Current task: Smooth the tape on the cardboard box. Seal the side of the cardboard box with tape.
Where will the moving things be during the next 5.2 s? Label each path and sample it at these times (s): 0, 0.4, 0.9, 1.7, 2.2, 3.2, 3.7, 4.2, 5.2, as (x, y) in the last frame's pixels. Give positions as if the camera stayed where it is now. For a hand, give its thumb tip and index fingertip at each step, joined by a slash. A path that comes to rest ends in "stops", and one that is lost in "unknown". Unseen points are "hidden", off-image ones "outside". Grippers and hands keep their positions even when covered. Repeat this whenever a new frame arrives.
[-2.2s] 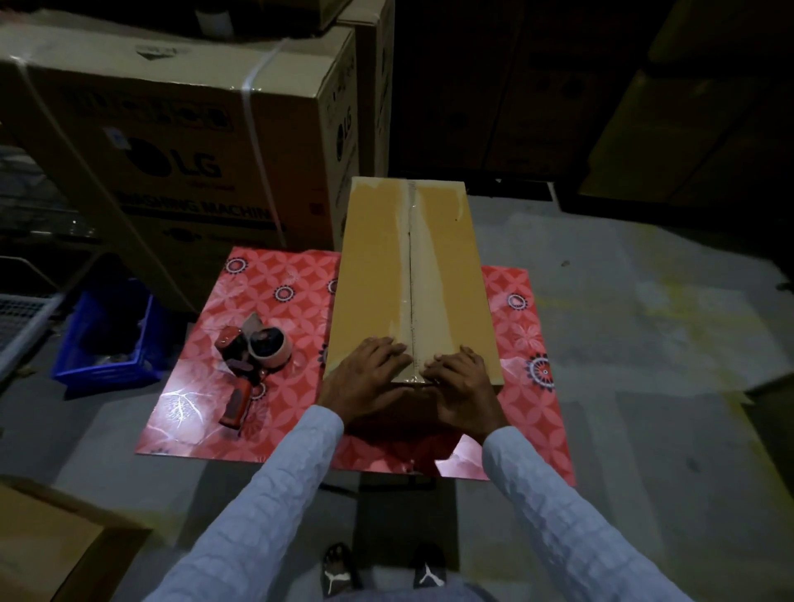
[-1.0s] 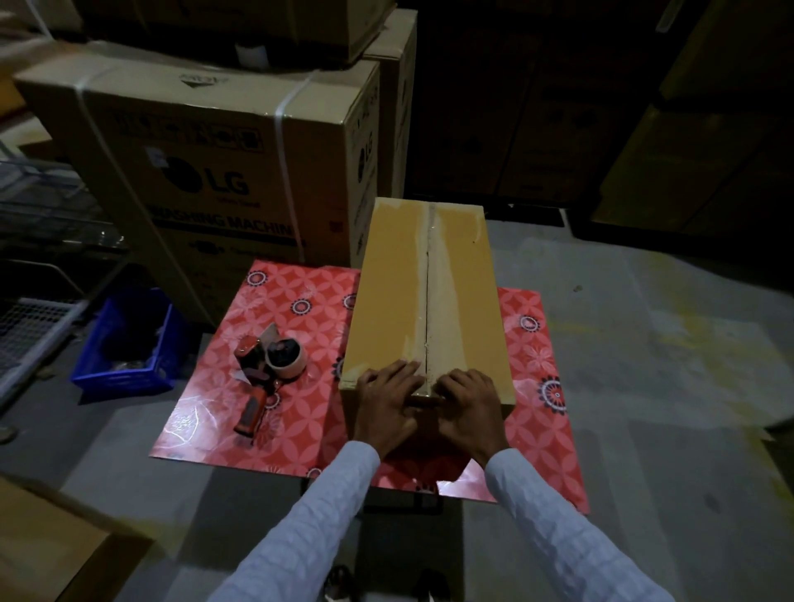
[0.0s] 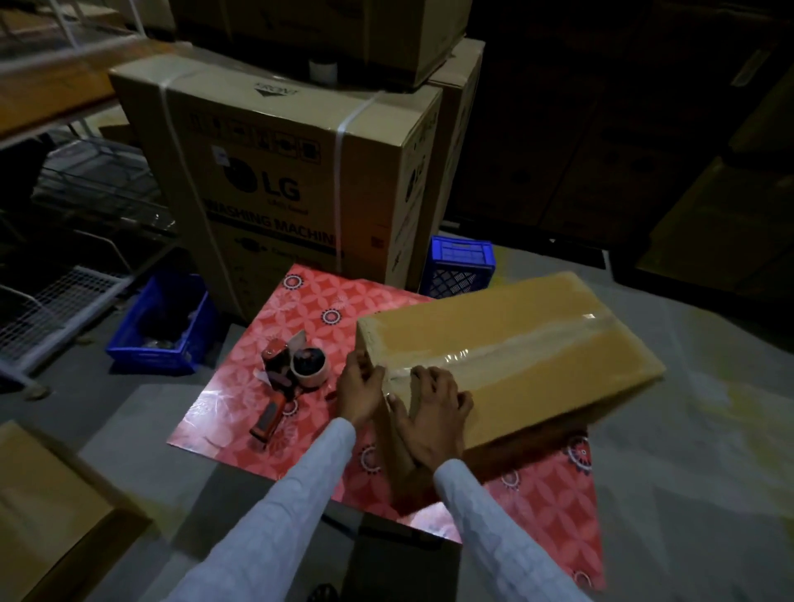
long taped cardboard box: (506, 356) (503, 407) (503, 387) (475, 378) (445, 378) stops
red tape dispenser: (287, 379) (287, 379) (287, 379) (287, 379) (302, 378) (284, 307) (294, 264) (319, 268) (331, 274)
left hand: (381, 370)/(372, 363) (371, 334)/(364, 330) (382, 309)/(385, 315) (381, 288)/(384, 289) (288, 377)/(278, 375) (275, 325)/(273, 327) (304, 277)/(287, 293) (327, 285)/(314, 297) (328, 293)/(322, 296)
right hand: (395, 397)/(415, 374) (367, 376)/(393, 359) (395, 340)/(404, 316) (384, 318)/(396, 300) (309, 348)/(319, 304) (283, 363)/(285, 343) (349, 258)/(331, 266) (354, 252)/(351, 259) (379, 265)/(369, 266)

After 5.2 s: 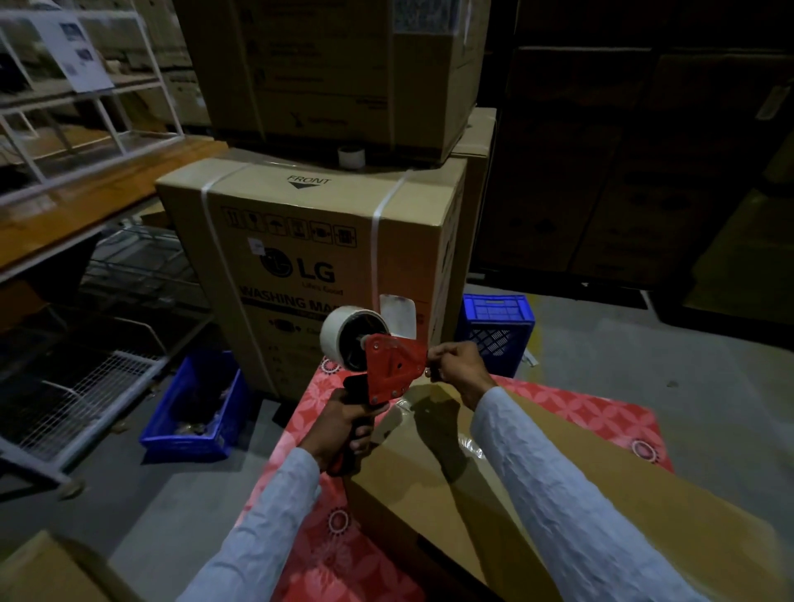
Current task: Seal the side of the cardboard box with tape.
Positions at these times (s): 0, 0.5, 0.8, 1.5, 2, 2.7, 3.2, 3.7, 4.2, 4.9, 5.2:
long taped cardboard box: (540, 509) (540, 509) (540, 509) (540, 509) (540, 509) (540, 509) (540, 509) (526, 476) (525, 465) stops
red tape dispenser: (378, 366) (386, 376) (379, 375) (384, 385) (385, 387) (387, 391) (387, 390) (413, 358) (408, 342) (371, 375) (364, 379)
left hand: (389, 409)/(382, 411) (372, 434)/(368, 436) (374, 433)/(377, 441) (385, 441)/(385, 444) (380, 447)/(381, 451) (380, 453)/(377, 452) (382, 447)/(385, 451) (396, 409)/(395, 414) (390, 393)/(388, 396) (351, 433)/(347, 430) (350, 438)/(353, 423)
right hand: (436, 362)/(426, 364) (436, 342)/(437, 340) (430, 344)/(430, 345) (441, 346)/(434, 345) (442, 347)/(435, 347) (449, 343)/(447, 341) (423, 359)/(429, 355) (445, 347)/(450, 335) (448, 336)/(453, 327) (440, 330)/(454, 325) (433, 339)/(451, 323)

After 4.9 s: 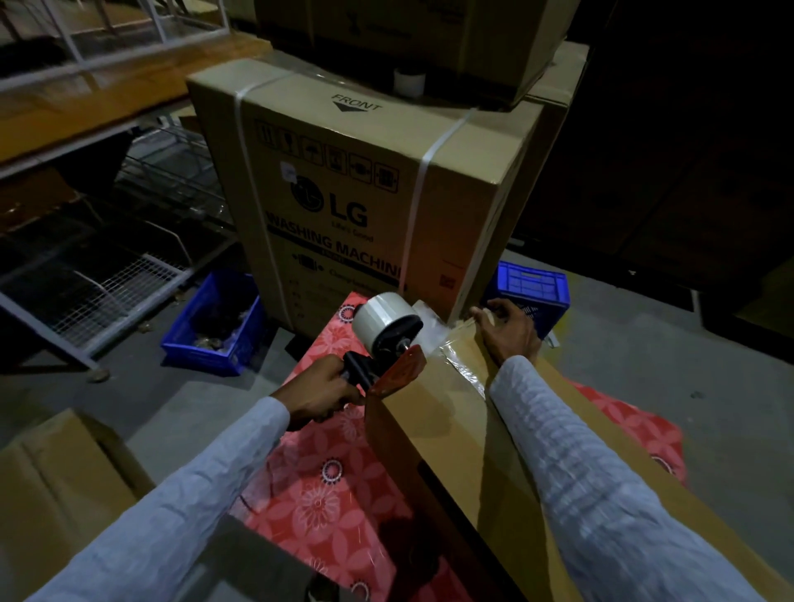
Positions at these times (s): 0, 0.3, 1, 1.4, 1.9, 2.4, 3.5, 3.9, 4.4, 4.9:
long taped cardboard box: (540, 478) (540, 478) (543, 468) (543, 470) (581, 453) (581, 453) (585, 465) (581, 460) (575, 454) (575, 454)
red tape dispenser: (390, 346) (383, 348) (377, 354) (376, 353) (377, 375) (378, 393) (364, 417) (366, 414) (370, 415) (373, 422)
left hand: (358, 400)/(354, 396) (355, 405)/(361, 389) (353, 404)/(364, 391) (344, 406)/(348, 402) (355, 435)/(351, 430) (362, 447)/(363, 445) (349, 486)/(340, 483) (345, 481)/(335, 477) (350, 471)/(346, 474) (355, 467)/(355, 474)
right hand: (474, 305)/(489, 302) (463, 313)/(486, 300) (428, 351)/(464, 325) (428, 349)/(466, 324) (441, 336)/(476, 308) (436, 356)/(463, 323) (429, 380)/(452, 347) (428, 382)/(451, 349) (407, 362)/(420, 368) (387, 385)/(396, 399)

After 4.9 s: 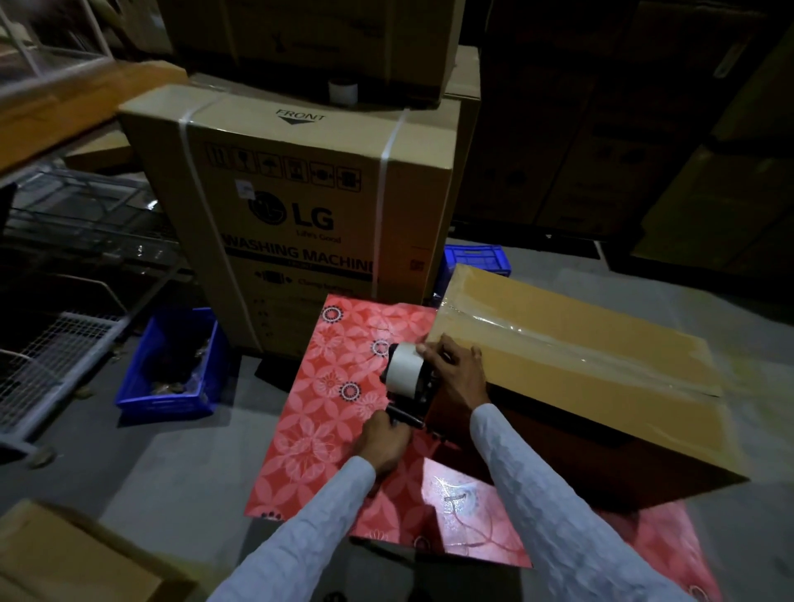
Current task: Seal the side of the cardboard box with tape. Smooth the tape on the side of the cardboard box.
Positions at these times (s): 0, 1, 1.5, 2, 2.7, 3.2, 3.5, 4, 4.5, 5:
red tape dispenser: (408, 385) (349, 416) (342, 408) stops
left hand: (404, 425)/(402, 435) (347, 449)/(338, 455) (403, 361)/(396, 377) (406, 370)/(409, 378) (410, 384)/(417, 389) (417, 353)/(425, 358) (421, 355)/(426, 361) (421, 335)/(427, 336) (428, 328)/(426, 331) (438, 314)/(439, 312)
right hand: (418, 346)/(424, 359) (422, 373)/(440, 337) (423, 376)/(438, 340) (420, 387)/(435, 349) (420, 389)/(434, 352) (418, 379)/(435, 356) (420, 380)/(436, 355) (417, 370)/(434, 349) (432, 332)/(441, 323) (430, 335)/(442, 312)

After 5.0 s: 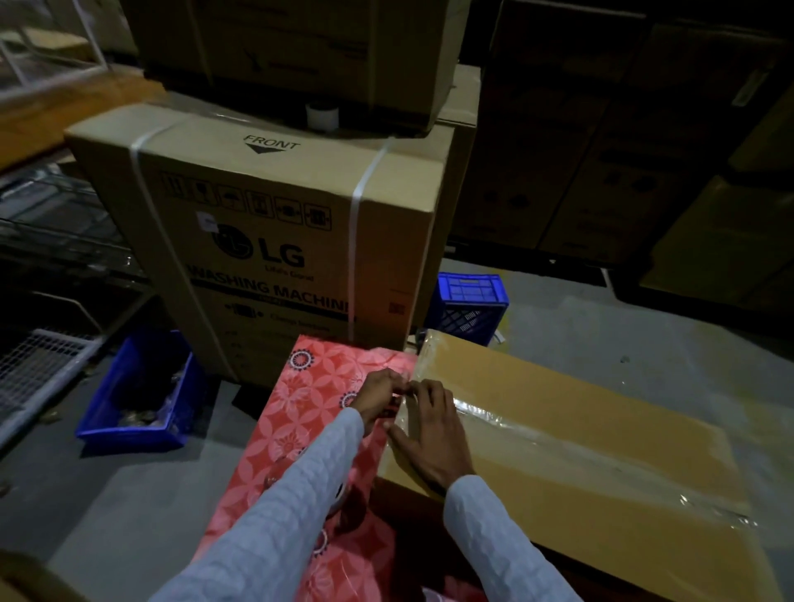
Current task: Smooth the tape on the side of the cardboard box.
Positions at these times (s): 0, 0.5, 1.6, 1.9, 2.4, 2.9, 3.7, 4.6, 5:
long taped cardboard box: (561, 457) (561, 457) (567, 485) (566, 486) (566, 486) (566, 486) (572, 467) (490, 470) (484, 452)
left hand: (404, 386)/(405, 385) (412, 395)/(411, 392) (410, 374)/(420, 378) (406, 378)/(404, 369) (411, 370)/(407, 373) (407, 374)/(415, 363) (432, 368)/(435, 343) (417, 345)/(416, 347) (460, 323)/(450, 328)
right hand: (388, 421)/(406, 390) (394, 444)/(410, 409) (410, 391)/(439, 360) (410, 391)/(438, 362) (410, 389)/(439, 359) (411, 388)/(439, 359) (427, 366)/(441, 334) (456, 332)/(468, 331) (494, 327)/(499, 327)

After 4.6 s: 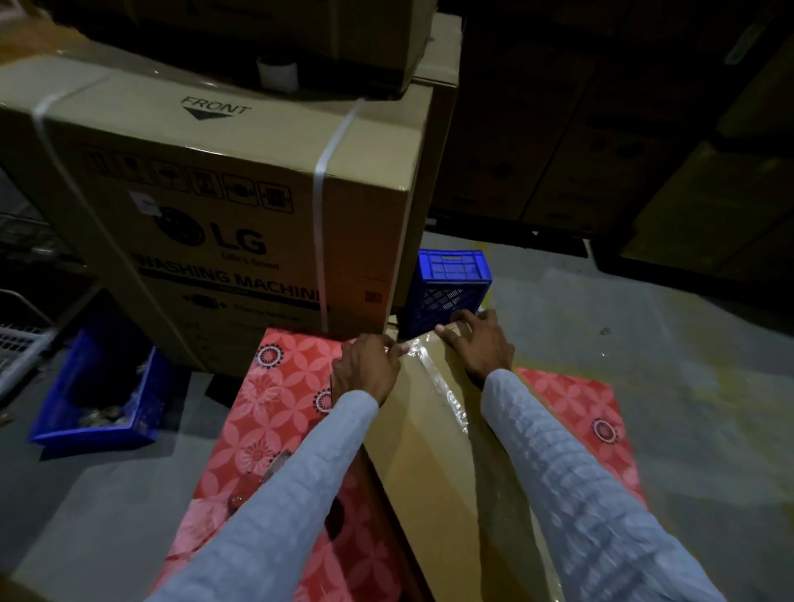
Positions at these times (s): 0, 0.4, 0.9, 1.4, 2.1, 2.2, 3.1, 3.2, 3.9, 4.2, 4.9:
long taped cardboard box: (478, 478) (471, 457) (453, 465) (446, 460) (446, 460) (446, 460) (449, 477) (450, 469) (468, 495) (472, 506) (503, 534)
left hand: (395, 346)/(395, 346) (443, 319)/(432, 323) (444, 327)/(442, 330) (423, 325)/(428, 323) (385, 318)/(400, 317) (382, 320)/(398, 315) (401, 431)/(397, 400) (393, 454)/(394, 427) outside outside outside
right hand: (439, 328)/(452, 325) (480, 320)/(486, 319) (488, 337)/(481, 336) (455, 324)/(451, 323) (401, 324)/(412, 325) (400, 324)/(412, 326) (438, 431)/(442, 397) (441, 451)/(444, 416) outside outside outside

